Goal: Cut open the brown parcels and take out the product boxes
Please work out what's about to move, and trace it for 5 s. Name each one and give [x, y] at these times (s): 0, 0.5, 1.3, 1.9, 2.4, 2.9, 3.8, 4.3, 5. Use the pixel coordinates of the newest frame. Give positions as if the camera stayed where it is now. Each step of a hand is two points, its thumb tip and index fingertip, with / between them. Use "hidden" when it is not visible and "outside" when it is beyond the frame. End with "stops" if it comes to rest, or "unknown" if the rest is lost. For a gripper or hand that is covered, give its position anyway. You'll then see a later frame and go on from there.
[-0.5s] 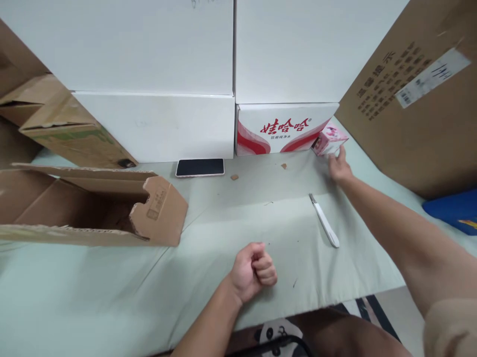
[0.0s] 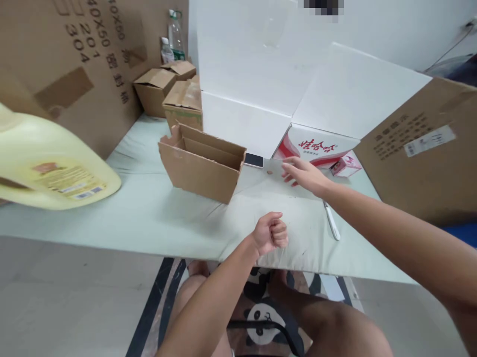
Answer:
open empty brown carton: [201, 164] [226, 167] [318, 159] [358, 155] stops
brown parcel with green print: [184, 104] [184, 104] [184, 104] [184, 104] [184, 104] [182, 116] [187, 149] [291, 221] [304, 223]
white utility knife: [332, 221] [332, 221] [332, 221] [332, 221] [332, 221] hidden hidden hidden [380, 226]
left hand: [283, 213]/[268, 228] [276, 217]/[256, 231] [297, 225]/[274, 229] [295, 214]/[272, 221] [290, 216]/[269, 222] [259, 211]/[239, 222] [164, 195]/[169, 211] [257, 212]/[261, 194] [277, 213]/[273, 192]
right hand: [279, 163]/[281, 164] [255, 167]/[260, 168] unknown

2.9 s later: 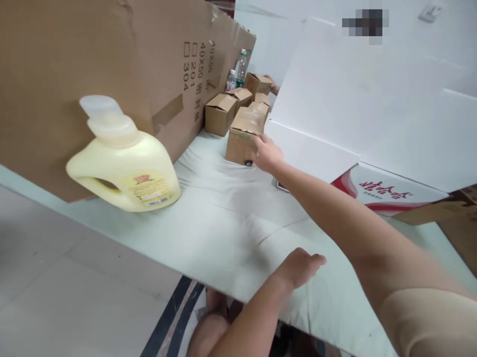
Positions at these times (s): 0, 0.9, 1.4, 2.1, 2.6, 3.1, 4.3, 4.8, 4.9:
brown parcel with green print: [245, 136] [248, 170] [385, 292] [386, 292] [385, 295] [386, 294] [384, 294] [382, 293] [380, 293]
left hand: [330, 261]/[304, 268] [237, 222]/[240, 240] [342, 269]/[341, 243] [370, 278]/[356, 245] [380, 289]/[348, 256] [373, 288]/[348, 256] [382, 290]/[357, 259] [384, 288]/[350, 247] [382, 287]/[349, 246]
right hand: [253, 153]/[249, 141] [281, 172]/[278, 175] unknown

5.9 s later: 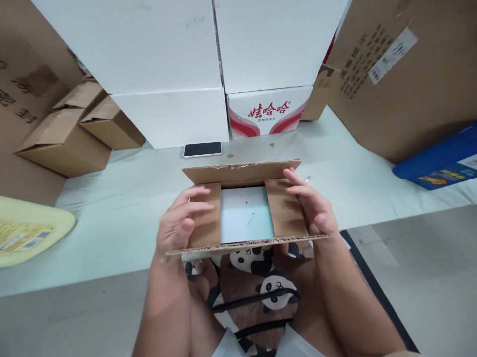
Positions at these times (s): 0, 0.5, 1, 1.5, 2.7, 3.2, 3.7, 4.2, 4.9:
brown parcel with green print: [246, 208] [252, 212] [260, 209] [267, 204] [254, 213] [260, 207] [162, 186] [164, 180] [164, 180]
light blue product box: [244, 214] [244, 214] [244, 214] [248, 214] [242, 214] [223, 176] hidden hidden [251, 176]
left hand: [191, 216]/[212, 212] [185, 222]/[215, 221] [204, 252]/[188, 222] [195, 242]/[186, 223] [192, 238]/[195, 218] [160, 193]/[169, 179] [67, 222]/[67, 209] [124, 234]/[117, 212] [220, 200]/[224, 183]
right hand: [315, 214]/[284, 192] [320, 219]/[302, 220] [299, 213]/[294, 205] [281, 228]/[245, 203] [271, 240]/[252, 209] [234, 190]/[241, 148] unknown

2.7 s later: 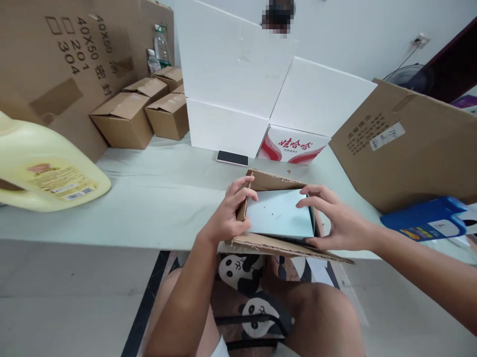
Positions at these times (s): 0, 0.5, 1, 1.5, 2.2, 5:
brown parcel with green print: [282, 218] [285, 215] [214, 176] [218, 172] [218, 172] [216, 177]
light blue product box: [279, 214] [284, 180] hidden hidden [281, 189] hidden
left hand: [245, 220]/[254, 205] [227, 180]/[226, 172] [159, 180]/[155, 171] [230, 197]/[223, 182] [262, 199]/[258, 188] [273, 228]/[259, 233]
right hand: [306, 237]/[296, 209] [314, 187]/[318, 164] unknown

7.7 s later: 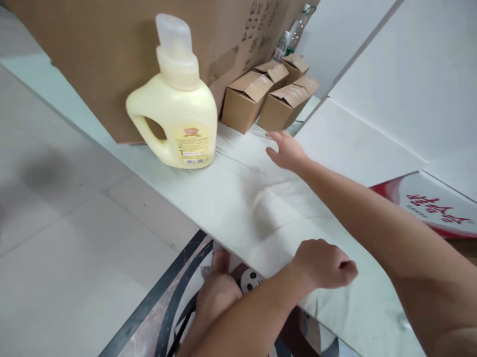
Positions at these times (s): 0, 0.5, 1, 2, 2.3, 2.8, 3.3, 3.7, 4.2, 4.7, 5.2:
white utility knife: hidden hidden hidden [432, 319] outside outside outside outside outside outside outside
plain brown taped parcel: [245, 101] [249, 102] [353, 238] [405, 292] [418, 301] outside outside outside outside outside outside
left hand: [350, 268]/[335, 278] [335, 252]/[327, 261] [312, 213]/[306, 221] [377, 271]/[358, 245] [391, 283]/[366, 251] [427, 319]/[395, 279] [422, 325]/[403, 288] [425, 327]/[403, 288] [424, 332]/[406, 293] [422, 330]/[403, 292] [433, 337]/[404, 293]
right hand: [267, 149]/[265, 135] [245, 117]/[247, 102] [406, 271]/[390, 251] [410, 313]/[402, 312] outside outside outside outside outside outside outside

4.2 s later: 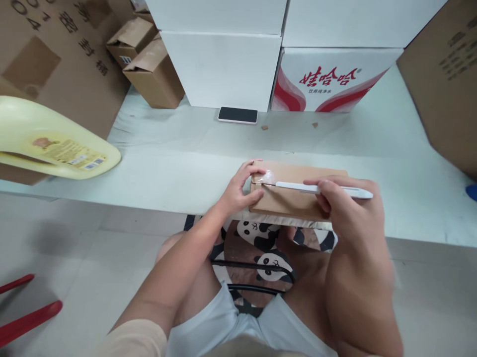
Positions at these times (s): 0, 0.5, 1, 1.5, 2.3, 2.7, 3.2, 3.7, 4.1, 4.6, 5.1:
white utility knife: [317, 188] [320, 190] [323, 191] [409, 184] [353, 182] [353, 182] [353, 182] [353, 182] [353, 182] [353, 182] hidden
plain brown taped parcel: [298, 191] [300, 193] [300, 193] [303, 191] [286, 192] [284, 195] [274, 193] [269, 186] [244, 162] [165, 126] [165, 126]
yellow snack box: hidden hidden hidden hidden [295, 204] [295, 204] [298, 204] [301, 158] [216, 22] [270, 135] [347, 151]
left hand: [265, 193]/[265, 174] [265, 192]/[266, 174] [266, 193]/[267, 174] [256, 183]/[265, 168] [245, 181]/[266, 186] [212, 162]/[214, 173] [306, 217]/[310, 217] [306, 153]/[302, 127] unknown
right hand: [316, 184]/[305, 186] [318, 185]/[310, 187] [327, 185]/[319, 192] [398, 184]/[393, 178] [354, 221]/[320, 210] [367, 233]/[336, 220] [364, 234]/[332, 219] [339, 213]/[351, 193] [294, 174]/[287, 177] [281, 191]/[273, 171] [358, 180]/[373, 164]

